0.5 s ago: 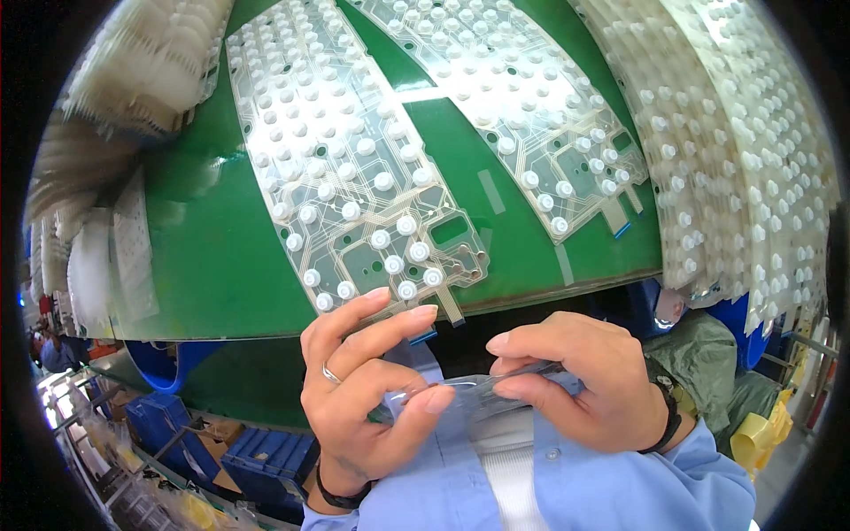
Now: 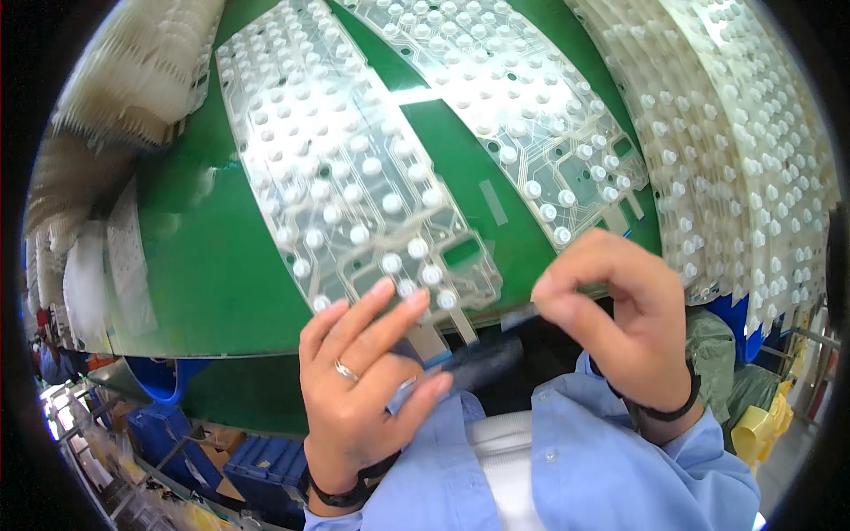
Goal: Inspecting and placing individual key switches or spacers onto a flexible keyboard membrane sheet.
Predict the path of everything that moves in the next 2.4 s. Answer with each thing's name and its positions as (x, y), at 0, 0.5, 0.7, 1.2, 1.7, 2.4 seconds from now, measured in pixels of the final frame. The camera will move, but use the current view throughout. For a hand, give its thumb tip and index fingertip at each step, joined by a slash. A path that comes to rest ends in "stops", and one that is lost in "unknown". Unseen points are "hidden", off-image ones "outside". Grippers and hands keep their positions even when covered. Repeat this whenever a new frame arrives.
clear keyboard membrane with white domes: (339, 162) (334, 163) (333, 166) (336, 165) (336, 161) (360, 162)
clear keyboard membrane with white domes: (521, 96) (521, 96) (521, 96) (521, 96) (521, 96) (531, 61)
transparent plastic backing film: (465, 369) (467, 374) (467, 370) (472, 373) (472, 375) (483, 399)
small clear tape strip: (521, 317) (465, 251) (465, 247) (468, 247) (471, 245) hidden
left hand: (438, 377)/(403, 382) (439, 393)/(402, 402) (437, 395)/(399, 403) (446, 403)/(403, 404) (444, 393)/(404, 403) (457, 385)/(429, 385)
right hand: (543, 314)/(543, 305) (479, 239)/(477, 234) (480, 241)/(479, 236) (481, 244)/(481, 238) (493, 253)/(491, 209) (662, 279)/(669, 228)

